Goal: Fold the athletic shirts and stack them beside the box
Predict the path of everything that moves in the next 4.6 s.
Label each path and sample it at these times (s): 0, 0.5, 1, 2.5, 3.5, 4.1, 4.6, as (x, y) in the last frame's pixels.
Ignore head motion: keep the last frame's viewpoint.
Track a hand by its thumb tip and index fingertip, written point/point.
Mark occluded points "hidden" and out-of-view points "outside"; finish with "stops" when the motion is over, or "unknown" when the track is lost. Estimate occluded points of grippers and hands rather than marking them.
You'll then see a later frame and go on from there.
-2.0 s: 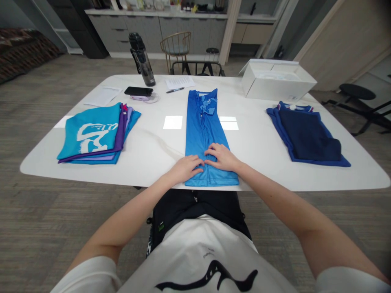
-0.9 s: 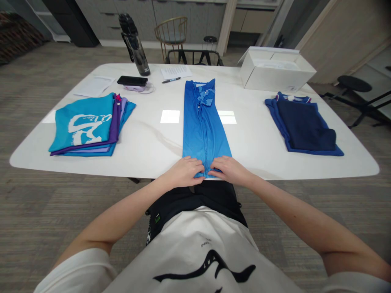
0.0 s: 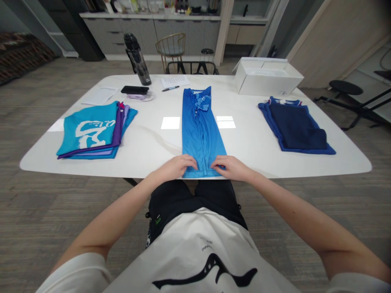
blue athletic shirt with yellow logo: (201, 131) (202, 132) (200, 113) (199, 100) stops
left hand: (185, 168)/(198, 172) (185, 162)/(190, 168) (190, 116)/(190, 116) (187, 83)/(188, 81) (199, 97)/(199, 93) (200, 103)/(201, 101) (193, 110)/(190, 103)
right hand: (215, 168)/(210, 171) (226, 159)/(225, 160) (219, 117)/(220, 121) (210, 84)/(210, 84) (200, 94)/(200, 92) (202, 101)/(200, 99) (211, 105)/(211, 103)

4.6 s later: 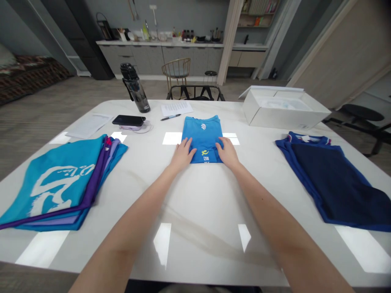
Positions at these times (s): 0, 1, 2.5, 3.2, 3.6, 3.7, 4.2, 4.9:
blue athletic shirt with yellow logo: (203, 140) (201, 142) (204, 143) (205, 155) stops
left hand: (195, 149)/(192, 139) (186, 158)/(184, 161) (181, 159)/(179, 163) (185, 179)/(177, 181) (205, 169)/(207, 159) (206, 171)/(206, 159) (208, 174)/(203, 161) (205, 156)/(205, 147)
right hand: (217, 143)/(217, 138) (217, 161)/(219, 154) (227, 159)/(228, 162) (228, 176)/(236, 178) (208, 163)/(204, 156) (205, 166)/(204, 156) (209, 168)/(213, 156) (207, 154)/(210, 145)

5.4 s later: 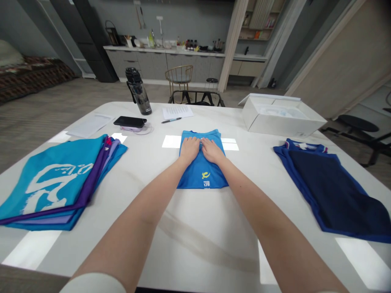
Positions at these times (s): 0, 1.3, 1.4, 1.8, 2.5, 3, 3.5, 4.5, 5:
blue athletic shirt with yellow logo: (202, 160) (202, 160) (202, 160) (202, 160) (202, 160) (204, 167) (208, 199) (204, 187) (206, 187)
left hand: (200, 143)/(200, 143) (200, 139)/(193, 132) (200, 139)/(193, 132) (203, 144)/(205, 139) (207, 176)/(206, 163) (202, 190)/(202, 186) (202, 223)/(204, 221) (186, 152)/(184, 147) (188, 149)/(187, 149)
right hand: (203, 147)/(201, 140) (203, 144)/(204, 137) (204, 150)/(205, 142) (210, 168)/(213, 157) (211, 173)/(213, 160) (217, 185)/(216, 182) (223, 218)/(223, 213) (222, 156)/(225, 159) (224, 152)/(226, 155)

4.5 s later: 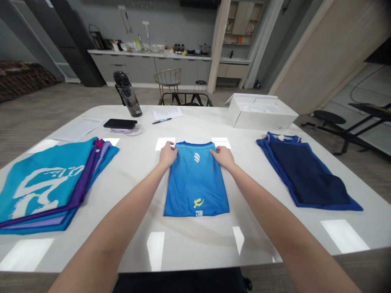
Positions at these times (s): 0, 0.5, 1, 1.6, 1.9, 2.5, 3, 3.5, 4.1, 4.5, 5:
blue athletic shirt with yellow logo: (195, 179) (197, 179) (197, 179) (197, 176) (202, 178) hidden outside outside (317, 174) stops
left hand: (178, 149)/(176, 145) (179, 146)/(178, 146) (184, 145)/(179, 141) (183, 145)/(184, 141) (184, 141)/(187, 138) (362, 110)/(352, 104) outside (343, 144)/(340, 142) (280, 139)/(278, 137) (301, 156)/(302, 147) (311, 186)/(306, 172)
right hand: (211, 150)/(214, 153) (213, 147)/(215, 150) (209, 148)/(215, 144) (211, 144)/(211, 142) (224, 146)/(224, 143) unknown

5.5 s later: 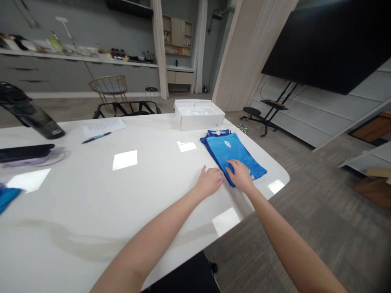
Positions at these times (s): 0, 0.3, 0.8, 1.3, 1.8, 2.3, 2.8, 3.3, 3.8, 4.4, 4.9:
turquoise shirt with white print: outside outside outside outside outside (128, 170) (138, 172) (150, 171) (143, 187) (141, 189) (133, 188)
left hand: (222, 179)/(223, 175) (177, 183)/(181, 183) (14, 206)/(24, 196) outside (69, 179)/(78, 176) (166, 166)/(171, 166) (134, 157)/(124, 156) (158, 150)/(157, 144) (160, 151)/(158, 149) (146, 155)/(147, 157) (114, 161)/(114, 157)
right hand: (227, 168)/(226, 162) (178, 177)/(177, 179) (68, 200)/(67, 202) (62, 205)/(69, 207) (131, 158)/(134, 161) (158, 153)/(157, 152) (163, 167)/(159, 161) (159, 181)/(162, 180) (144, 209)/(155, 206) (157, 149)/(161, 153) (135, 176)/(144, 175)

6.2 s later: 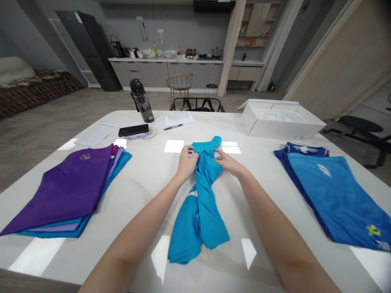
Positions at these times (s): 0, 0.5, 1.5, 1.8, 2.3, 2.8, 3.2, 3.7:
turquoise shirt with white print: (203, 194) (199, 196) (200, 195) (200, 194) (200, 195) (201, 193) (202, 189) (209, 178)
left hand: (197, 154)/(197, 149) (191, 166)/(191, 166) (184, 142)/(188, 143) (169, 148)/(168, 142) (195, 165)/(193, 153) (198, 170)/(196, 153) (193, 170)/(185, 151) (178, 166)/(166, 159)
right hand: (211, 160)/(211, 152) (210, 170)/(210, 168) (206, 163)/(208, 157) (212, 158)/(212, 156) (204, 161)/(214, 166) (207, 161)/(213, 160) (233, 145)/(234, 149) (271, 155)/(274, 154)

